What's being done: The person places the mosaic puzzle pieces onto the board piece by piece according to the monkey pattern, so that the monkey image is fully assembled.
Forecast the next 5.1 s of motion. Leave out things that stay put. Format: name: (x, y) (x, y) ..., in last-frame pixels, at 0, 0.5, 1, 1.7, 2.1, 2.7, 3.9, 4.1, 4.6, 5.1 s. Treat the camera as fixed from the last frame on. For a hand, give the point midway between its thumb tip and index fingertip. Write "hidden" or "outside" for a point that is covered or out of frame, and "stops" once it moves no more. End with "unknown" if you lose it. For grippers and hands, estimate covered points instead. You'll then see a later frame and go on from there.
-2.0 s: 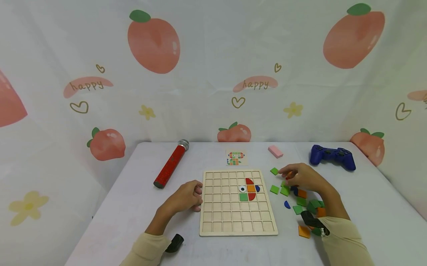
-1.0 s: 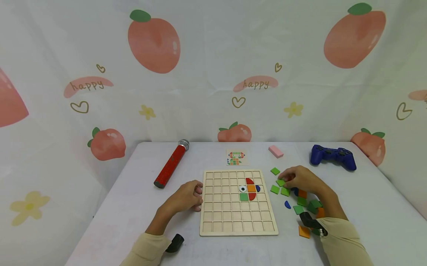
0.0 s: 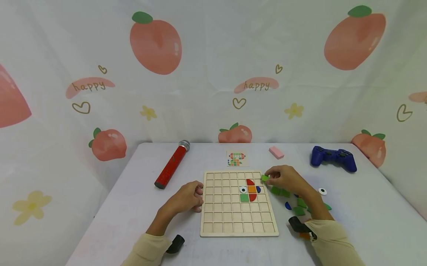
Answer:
light green square tile: (265, 178) (251, 180) (244, 182) stops
light green square tile: (275, 172) (275, 172) (275, 172) (275, 172) (275, 172) hidden (278, 173) (278, 174) (274, 176) (258, 176)
right hand: (264, 181) (250, 182) (244, 183) (243, 183) (242, 183) (255, 176) (274, 175) (276, 175) (272, 178) (257, 177)

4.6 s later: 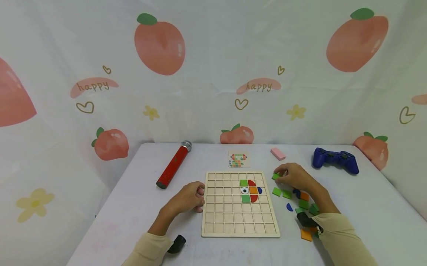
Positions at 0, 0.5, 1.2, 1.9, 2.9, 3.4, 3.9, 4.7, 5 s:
light green square tile: (276, 177) (260, 177) (239, 180) (235, 183) stops
light green square tile: (277, 191) (277, 191) (277, 191) (277, 191) (277, 191) (277, 191) (276, 191) (276, 186) (272, 182)
right hand: (274, 179) (258, 178) (236, 182) (233, 185) (244, 183) (265, 184) (274, 191) (275, 190) (271, 186)

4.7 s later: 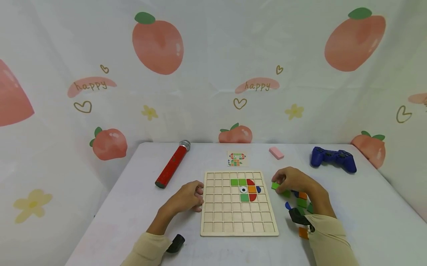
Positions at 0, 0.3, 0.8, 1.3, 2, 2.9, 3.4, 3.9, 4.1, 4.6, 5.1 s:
light green square tile: (275, 185) (271, 181) (256, 180) (237, 181) (226, 182) stops
right hand: (274, 189) (270, 185) (254, 182) (235, 184) (224, 184) (224, 184) (241, 183) (261, 188) (268, 191) (281, 196) (285, 196)

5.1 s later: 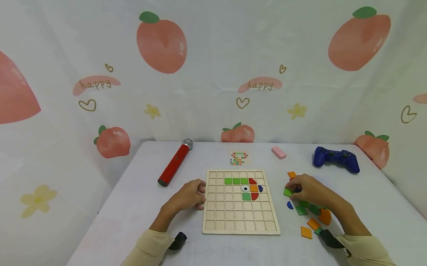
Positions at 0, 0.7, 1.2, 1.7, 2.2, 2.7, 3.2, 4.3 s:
light green square tile: (288, 192) (277, 189) (259, 185) (260, 185) (274, 187) stops
right hand: (287, 195) (275, 192) (257, 187) (259, 187) (274, 190) (281, 189) (294, 188) (297, 184)

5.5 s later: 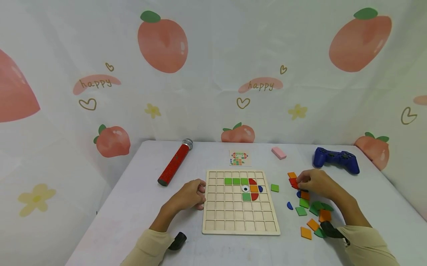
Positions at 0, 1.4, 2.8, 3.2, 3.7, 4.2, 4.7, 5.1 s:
red quarter-circle tile: (296, 186) (295, 184) (248, 179) (232, 180) (222, 181) stops
right hand: (297, 187) (294, 187) (246, 181) (230, 183) (221, 184) (218, 183) (217, 185) (223, 181)

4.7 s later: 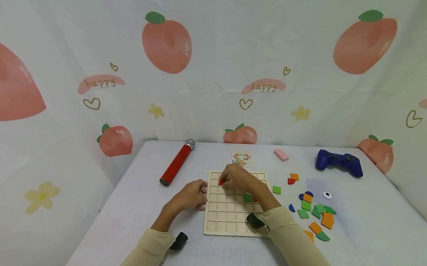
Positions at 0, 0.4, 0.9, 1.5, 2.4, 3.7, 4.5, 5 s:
orange square tile: (294, 177) (294, 177) (294, 177) (294, 177) (294, 177) (285, 171) (248, 177) (233, 181)
right hand: (219, 186) (224, 182) (240, 177) (263, 173) (294, 177) (283, 174) (247, 178) (231, 184)

